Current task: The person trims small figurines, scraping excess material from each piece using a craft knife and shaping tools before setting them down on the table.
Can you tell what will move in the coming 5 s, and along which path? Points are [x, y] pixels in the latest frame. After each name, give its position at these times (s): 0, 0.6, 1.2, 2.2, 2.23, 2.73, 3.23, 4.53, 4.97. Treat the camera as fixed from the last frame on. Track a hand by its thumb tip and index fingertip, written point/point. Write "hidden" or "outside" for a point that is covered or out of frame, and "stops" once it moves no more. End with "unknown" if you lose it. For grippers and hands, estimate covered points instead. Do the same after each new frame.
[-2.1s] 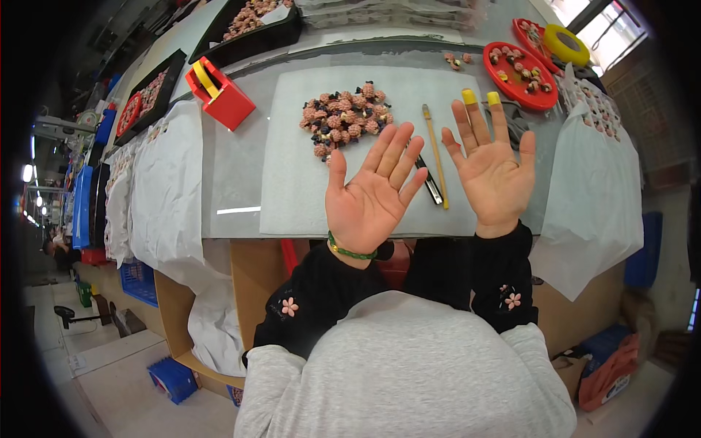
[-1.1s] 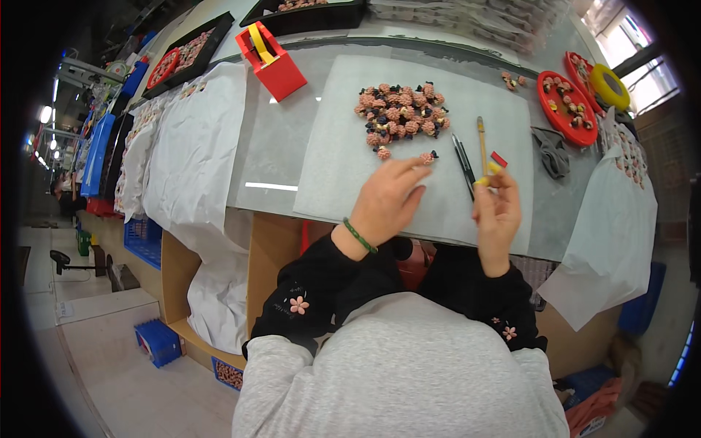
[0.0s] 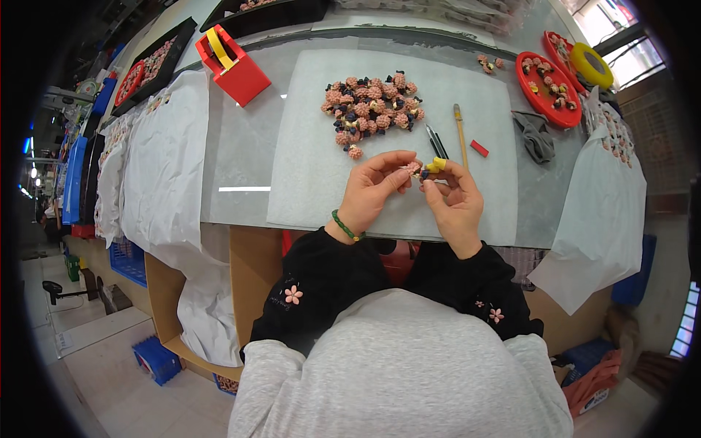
small pink and dark figurine: [417, 171] [416, 172] [410, 166] stops
black craft knife: [437, 143] [437, 143] [437, 143] [437, 143] [437, 143] [437, 143] [437, 143] [433, 167] [462, 173]
small red sanding piece: [479, 148] [479, 148] hidden [421, 181] [422, 178] [449, 174] hidden [472, 152] [472, 152]
left hand: [406, 171]/[416, 157] [412, 181]/[417, 160] [408, 175]/[408, 155] [404, 169]/[400, 156] [403, 169]/[400, 157] [401, 164]/[402, 159] [403, 167]/[404, 158] stops
right hand: [428, 184]/[435, 161] [452, 176]/[463, 155] [460, 165]/[468, 150] [432, 185]/[438, 175] [431, 182]/[437, 171] [457, 178]/[464, 171] [461, 156]/[467, 144] [447, 171]/[446, 157] [436, 173]/[438, 160]

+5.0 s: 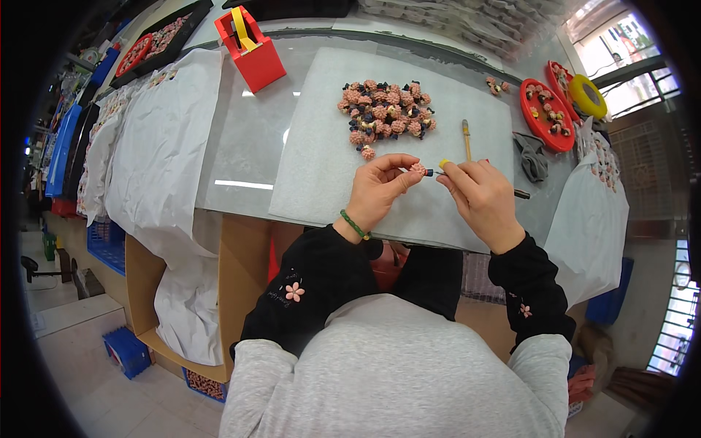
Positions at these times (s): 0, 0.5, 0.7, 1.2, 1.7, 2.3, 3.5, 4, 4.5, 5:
black craft knife: [476, 182] [479, 181] [471, 180] [450, 187] [465, 179] [475, 178] stops

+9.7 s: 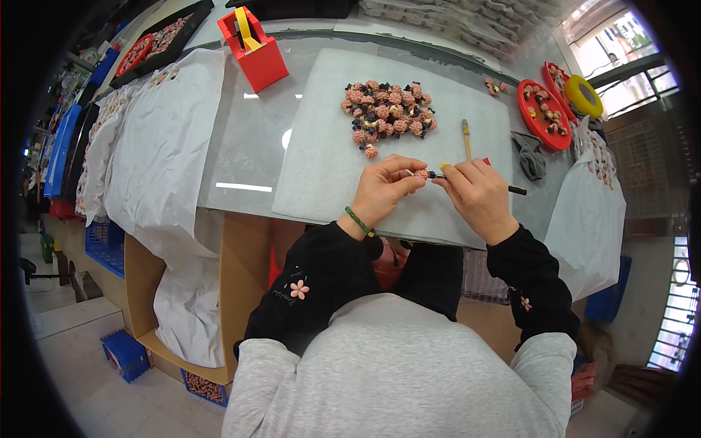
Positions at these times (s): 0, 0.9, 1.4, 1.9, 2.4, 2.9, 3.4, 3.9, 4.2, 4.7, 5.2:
small pink and dark figurine: [423, 174] [423, 174] [423, 174] [423, 173] [423, 171] [423, 171] [423, 170] [422, 173] [423, 167] [414, 176] [410, 160]
black craft knife: [478, 183] [478, 182] [478, 183] [478, 183] [477, 184] [477, 184] [476, 184] [474, 186] [474, 181] [448, 148] [457, 163]
left hand: [421, 180]/[426, 167] [421, 180]/[424, 166] [421, 180]/[424, 166] [421, 178]/[424, 165] [422, 174]/[423, 163] [421, 172]/[423, 164] [420, 170]/[422, 164] [419, 171]/[421, 167] [421, 166]/[423, 163] [409, 174]/[411, 170] [404, 159]/[407, 156]

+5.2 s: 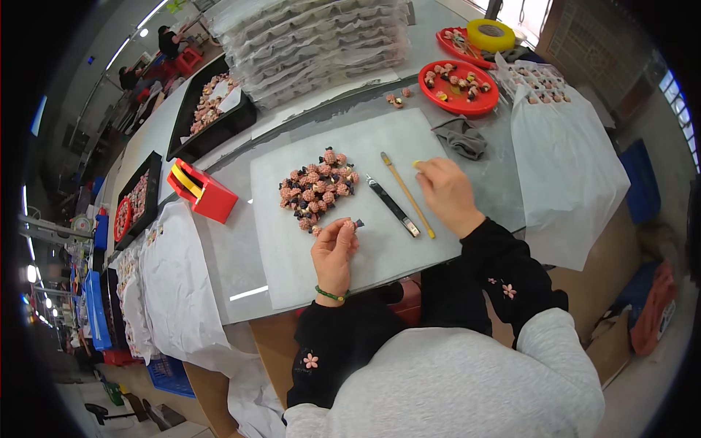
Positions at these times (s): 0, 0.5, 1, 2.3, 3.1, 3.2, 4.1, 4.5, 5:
small pink and dark figurine: [355, 224] [381, 227] [378, 228] [374, 235] [377, 239] [377, 239] [390, 252] [391, 231] [383, 234]
small red sanding piece: [423, 185] [427, 183] [395, 217] [380, 231] [381, 234] [381, 233] [403, 235] [412, 225] [395, 243]
left hand: [348, 228]/[352, 222] [376, 229]/[375, 219] [375, 233]/[374, 223] [374, 238]/[373, 232] [377, 245]/[375, 234] [377, 245]/[375, 234] [389, 259]/[390, 249] [389, 239]/[382, 225] [387, 242]/[380, 229]
right hand: [420, 182]/[421, 169] [434, 187]/[433, 176] [401, 226]/[399, 214] [386, 234]/[388, 228] [386, 234]/[389, 229] [386, 234]/[389, 229] [395, 244]/[397, 238] [416, 227]/[418, 219] [399, 241]/[403, 233]

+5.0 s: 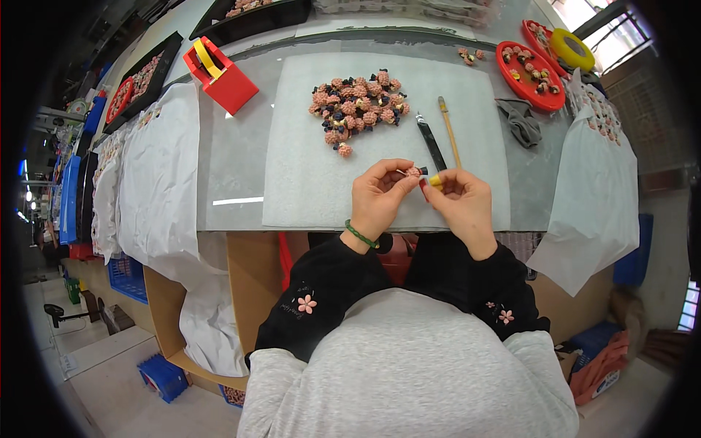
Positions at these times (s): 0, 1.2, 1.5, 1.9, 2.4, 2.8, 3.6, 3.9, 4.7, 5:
small pink and dark figurine: [415, 172] [407, 163] [421, 176] [387, 168] [470, 173] [648, 150] hidden hidden hidden hidden
small red sanding piece: [423, 186] [459, 144] [471, 153] [464, 150] [464, 150] [464, 150] [464, 150] [464, 150] hidden hidden
left hand: [417, 181]/[414, 165] [404, 167]/[404, 155] [419, 169]/[424, 157] [397, 178]/[392, 154] [403, 182]/[403, 164] [395, 181]/[395, 165] [394, 187]/[393, 176] [406, 189]/[405, 174] [404, 173]/[416, 178] [396, 173]/[415, 182]
right hand: [430, 185]/[436, 179] [472, 146]/[478, 137] [478, 157]/[483, 145] [410, 187]/[408, 169] [475, 184]/[479, 169] [642, 150]/[647, 147] [619, 146]/[621, 148] [620, 144]/[619, 142] [446, 162]/[442, 146] [435, 129]/[424, 111]

